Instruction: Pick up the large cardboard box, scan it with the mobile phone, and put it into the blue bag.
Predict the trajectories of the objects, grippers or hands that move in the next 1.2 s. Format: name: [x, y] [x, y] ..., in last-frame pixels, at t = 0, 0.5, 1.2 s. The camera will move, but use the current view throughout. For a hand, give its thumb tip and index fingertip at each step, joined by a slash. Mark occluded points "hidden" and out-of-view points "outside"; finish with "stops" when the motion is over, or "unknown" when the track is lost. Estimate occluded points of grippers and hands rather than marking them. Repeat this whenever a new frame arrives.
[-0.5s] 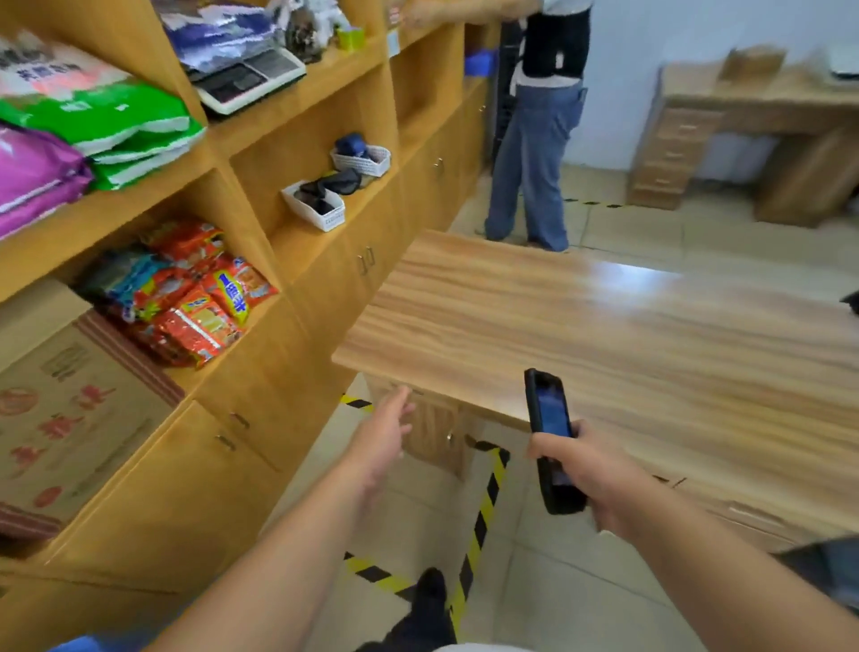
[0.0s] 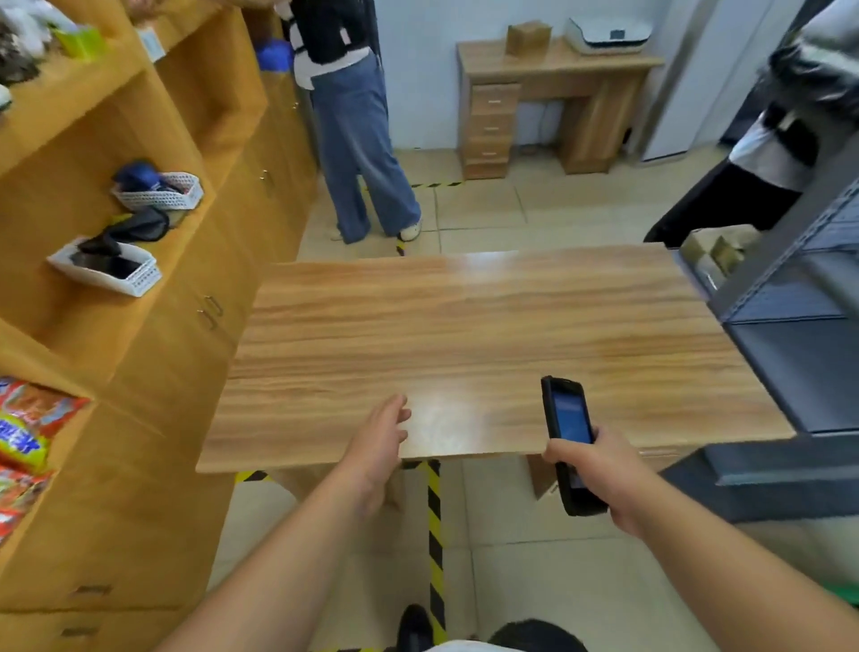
black mobile phone: [573, 445] [595, 403] [522, 400]
left hand: [396, 396]/[403, 398] [456, 359]/[456, 365] [445, 387]/[450, 389]
right hand: [541, 460]/[563, 447] [571, 418]/[593, 406] [503, 405]/[536, 399]

